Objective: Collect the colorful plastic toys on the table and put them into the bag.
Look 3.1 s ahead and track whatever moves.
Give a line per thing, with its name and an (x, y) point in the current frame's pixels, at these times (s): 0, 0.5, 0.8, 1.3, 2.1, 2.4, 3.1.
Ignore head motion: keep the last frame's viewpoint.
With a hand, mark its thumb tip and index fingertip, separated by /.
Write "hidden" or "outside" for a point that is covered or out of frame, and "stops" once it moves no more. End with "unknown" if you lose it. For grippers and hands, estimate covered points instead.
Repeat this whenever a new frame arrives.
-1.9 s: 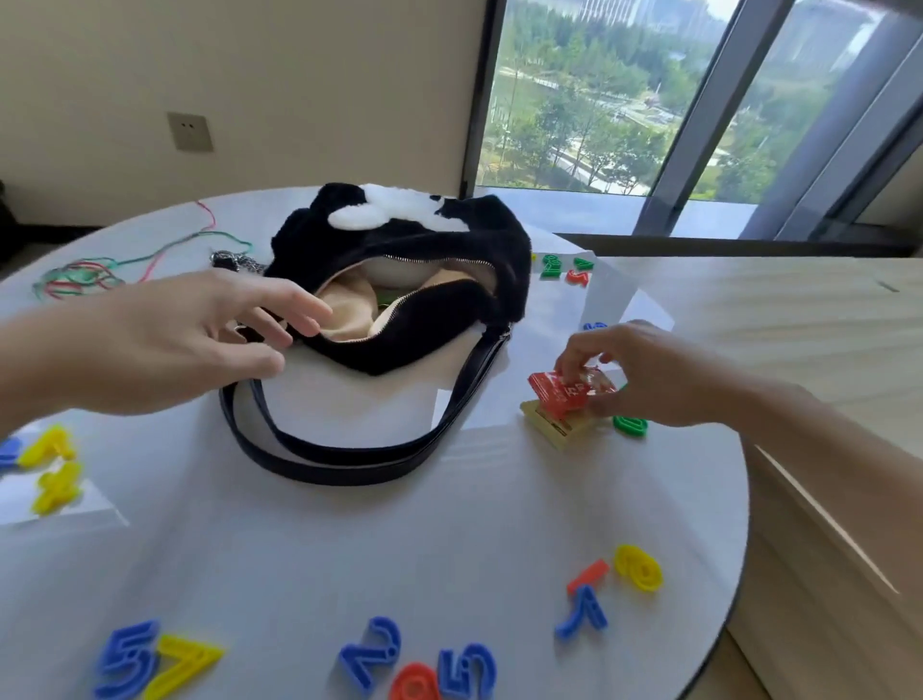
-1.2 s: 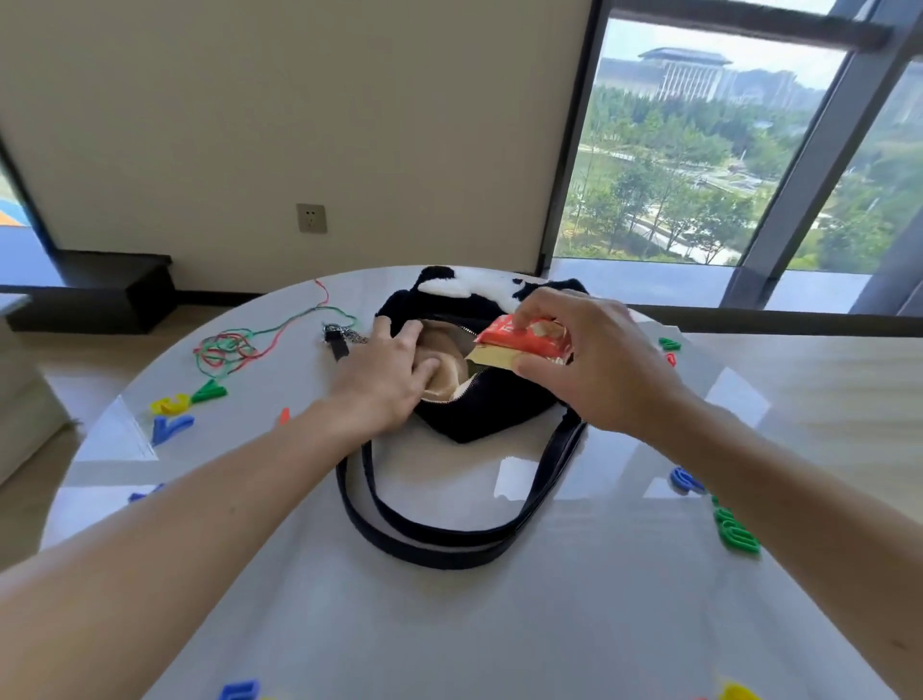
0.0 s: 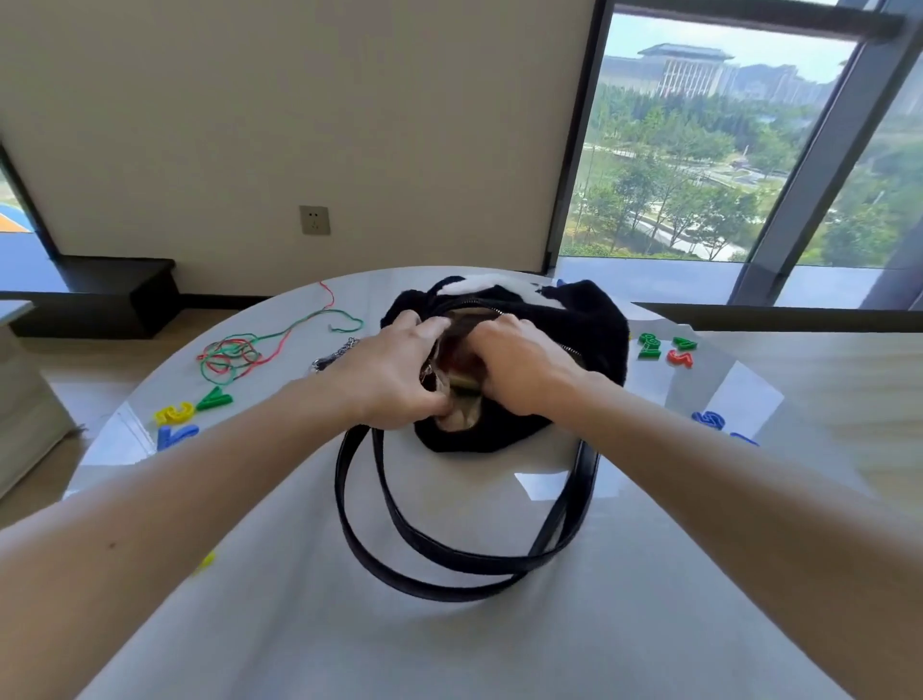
red and yellow snack packs: (461, 368) (479, 375) stops
black plush bag: (505, 354) (501, 412) stops
blue plastic number 2: outside outside outside (289, 654) outside outside outside
blue 5 and yellow angle toys: outside outside outside outside outside (318, 697) (363, 606)
left hand: (450, 392)/(449, 318) outside/(509, 639) outside outside/(330, 629) outside outside (369, 636)/(386, 603)
right hand: (487, 368)/(478, 375) outside/(530, 604) outside outside outside outside outside

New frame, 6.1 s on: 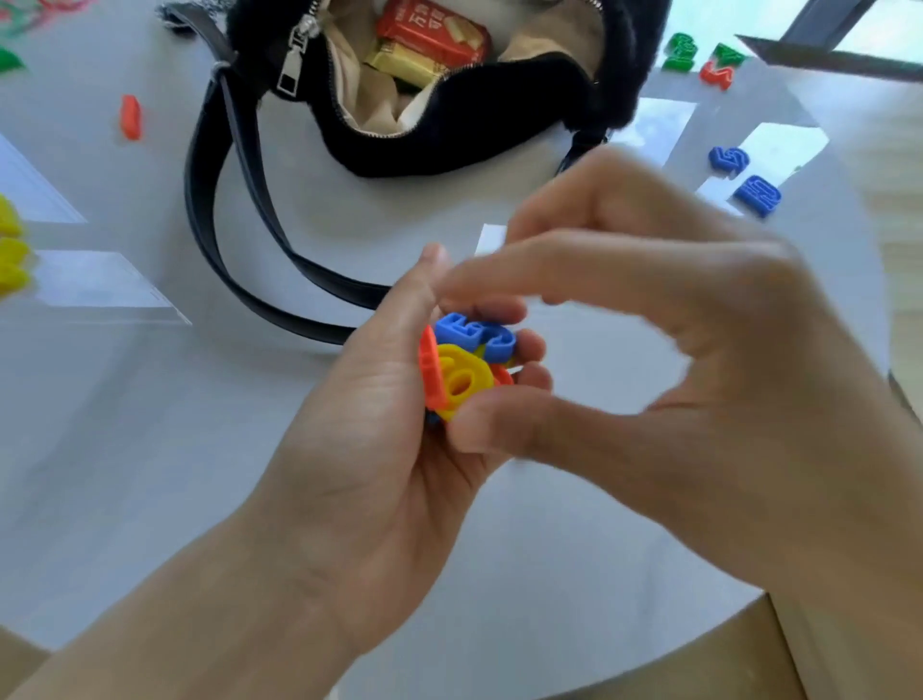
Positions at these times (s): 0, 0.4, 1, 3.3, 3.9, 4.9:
yellow 6 and orange bar toys: hidden (432, 367) (500, 419) (421, 116) hidden hidden
blue forked plastic symbol: hidden (543, 450) (543, 362) hidden hidden hidden
green plastic 4 and 10: (749, 286) (749, 286) (749, 286) (433, 167) hidden hidden
blue plastic numeral: (708, 242) (708, 242) hidden (393, 133) hidden hidden

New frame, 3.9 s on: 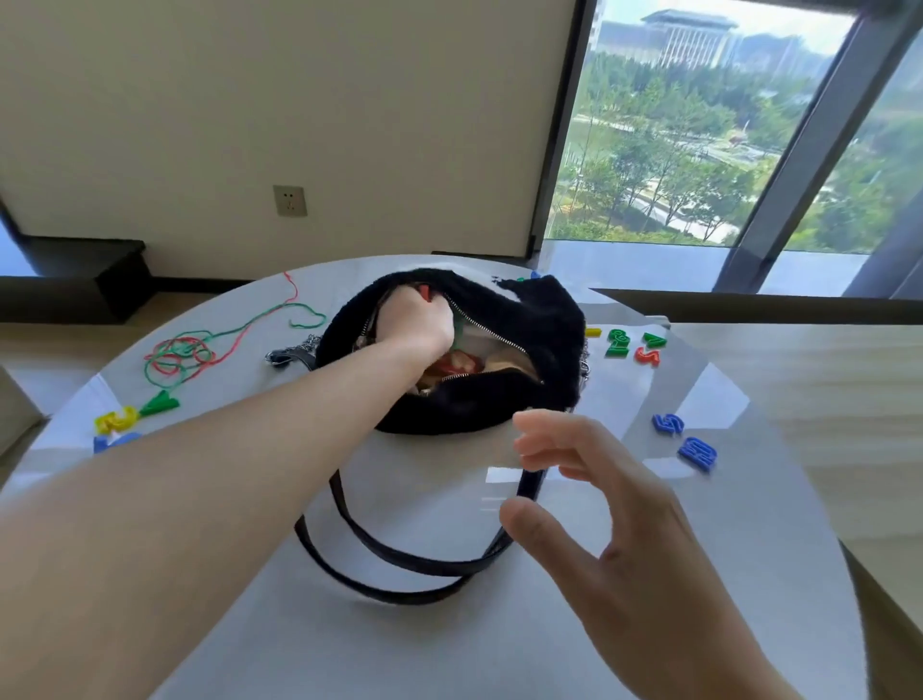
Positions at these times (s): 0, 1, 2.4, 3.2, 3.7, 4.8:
blue plastic cross: (85, 531) (85, 531) (102, 513) (86, 411) hidden hidden
yellow plastic angle and cross: (143, 538) (143, 538) (143, 538) (143, 538) (173, 514) (231, 453)
yellow numeral and blue symbol toys: (115, 429) (115, 429) (115, 429) (115, 429) (131, 430) (105, 448)
orange plastic bar: (235, 438) (235, 438) (235, 438) (214, 454) (200, 464) hidden
left hand: (430, 294)/(434, 318) (476, 371)/(474, 389) (112, 546)/(133, 504) (97, 425)/(105, 399) (130, 434)/(123, 418) (120, 425)/(132, 426)
right hand: (512, 511)/(509, 424) (456, 502)/(445, 474) (191, 461)/(197, 466) (133, 536)/(154, 447) (173, 491)/(169, 479) (197, 454)/(206, 443)

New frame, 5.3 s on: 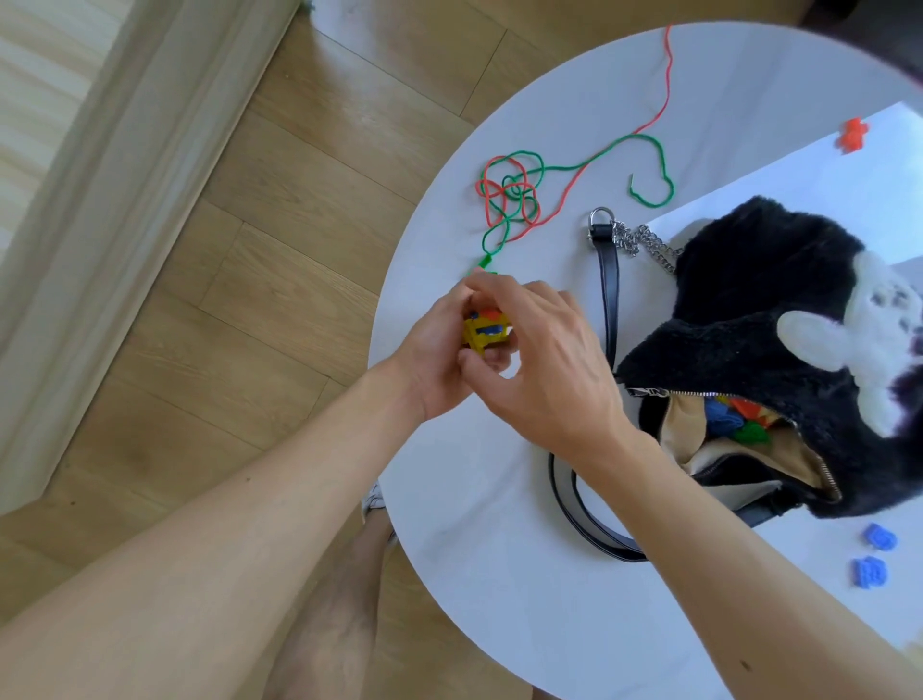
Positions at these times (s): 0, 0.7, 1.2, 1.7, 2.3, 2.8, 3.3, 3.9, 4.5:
black plush bag: (786, 354) (786, 354) (786, 354) (786, 354) (786, 354) (780, 344) (809, 347) (809, 342) (790, 345)
red and green strings: (515, 192) (500, 218) (481, 317) (574, 304) (647, 383) outside (898, 461) (900, 395) (813, 386)
yellow plastic angle and cross: (486, 329) (441, 340) (471, 353) (563, 351) (731, 471) outside hidden hidden hidden
yellow numeral and blue symbol toys: (489, 331) (439, 350) hidden hidden hidden hidden hidden hidden hidden
orange plastic bar: (490, 312) (439, 328) hidden hidden hidden hidden hidden hidden hidden
green plastic angle symbol: (486, 263) (506, 243) hidden hidden (681, 425) hidden hidden hidden hidden
left hand: (493, 279)/(512, 307) (442, 294)/(449, 322) (472, 312)/(503, 320) (580, 295)/(628, 304) (684, 364)/(693, 396) outside (909, 422)/(901, 444) (892, 401)/(900, 380) (842, 450)/(860, 419)
right hand: (475, 356)/(467, 292) (508, 252)/(511, 232) (472, 332)/(469, 332) (584, 308)/(587, 298) (689, 482)/(699, 375) (875, 423)/(897, 394) outside outside outside

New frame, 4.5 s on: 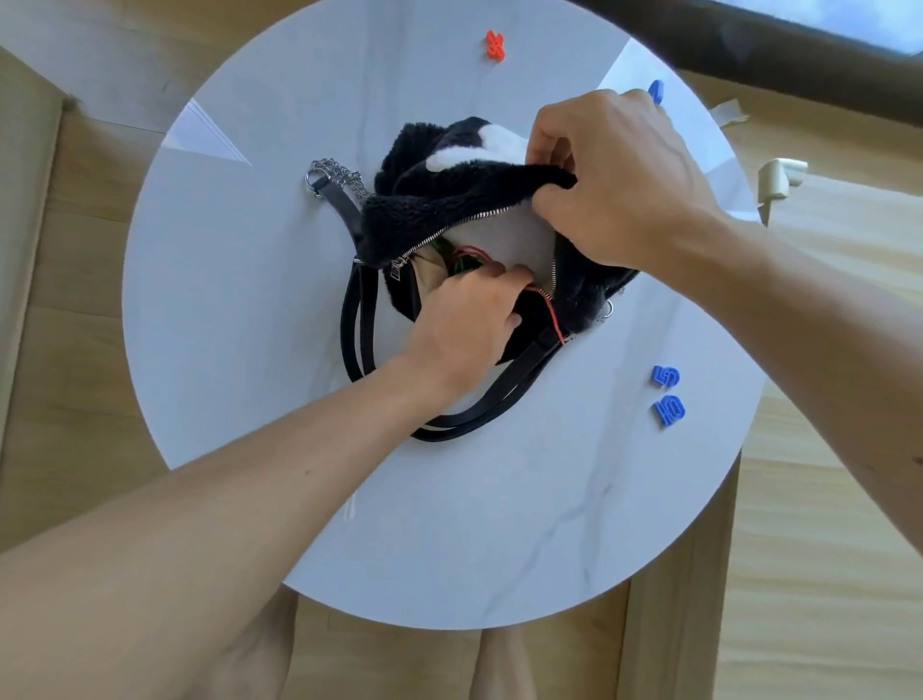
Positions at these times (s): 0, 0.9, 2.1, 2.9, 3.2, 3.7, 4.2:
black plush bag: (483, 238) (481, 241) (486, 258) stops
blue plastic number 10: (669, 410) (669, 410) (678, 411) (688, 347) (684, 340) (714, 297) (690, 315)
orange numeral and green angle toys: (718, 274) (718, 274) (718, 274) (718, 274) (718, 274) (721, 282) (679, 313)
left hand: (514, 307)/(525, 276) (493, 367)/(497, 333) (675, 373)/(679, 369) (666, 298)/(710, 332) (660, 304)/(704, 329) (681, 258)/(725, 277) (668, 283)/(701, 301)
right hand: (563, 178)/(543, 166) (567, 207)/(541, 187) (663, 408)/(682, 401) (740, 312)/(791, 256) (692, 298)/(718, 255) (719, 294)/(711, 275) (679, 278)/(684, 209)

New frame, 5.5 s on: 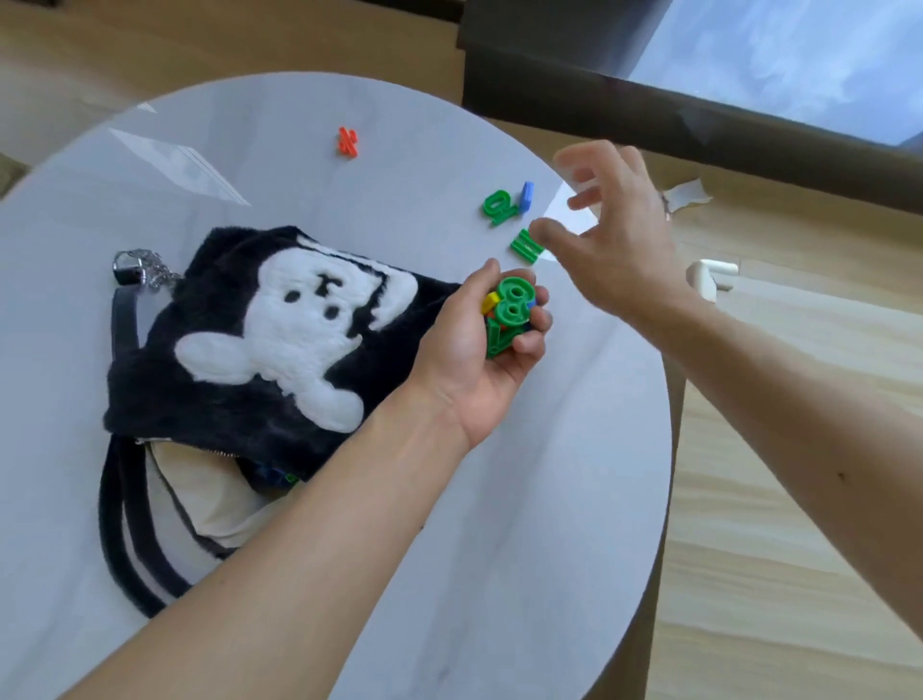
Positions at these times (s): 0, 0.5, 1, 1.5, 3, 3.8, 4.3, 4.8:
black plush bag: (288, 368) (288, 368) (288, 368) (288, 368) (288, 368) (295, 369) (260, 368) (260, 369)
green 8, 7 and yellow bar toys: (508, 312) (454, 308) (434, 280) (396, 291) (192, 372) (160, 526) (275, 427) (244, 385)
green 9, equals sign and blue toy: (513, 215) (498, 221) (411, 157) (371, 250) (92, 303) (86, 513) (222, 417) (207, 406)
orange plastic division symbol: (348, 141) (348, 141) (348, 141) (348, 141) (18, 322) (58, 486) (202, 394) hidden
left hand: (505, 266)/(533, 286) (437, 259)/(459, 272) (405, 229)/(432, 239) (368, 203)/(396, 195) (20, 238)/(96, 269) (91, 466)/(82, 495) (194, 389)/(230, 396) (118, 393)/(198, 360)
right hand: (528, 215)/(554, 159) (503, 244)/(479, 205) (402, 189)/(379, 122) (396, 234)/(312, 248) (28, 341)/(19, 318) (288, 426)/(269, 403) (236, 342)/(218, 332) (244, 345)/(223, 334)

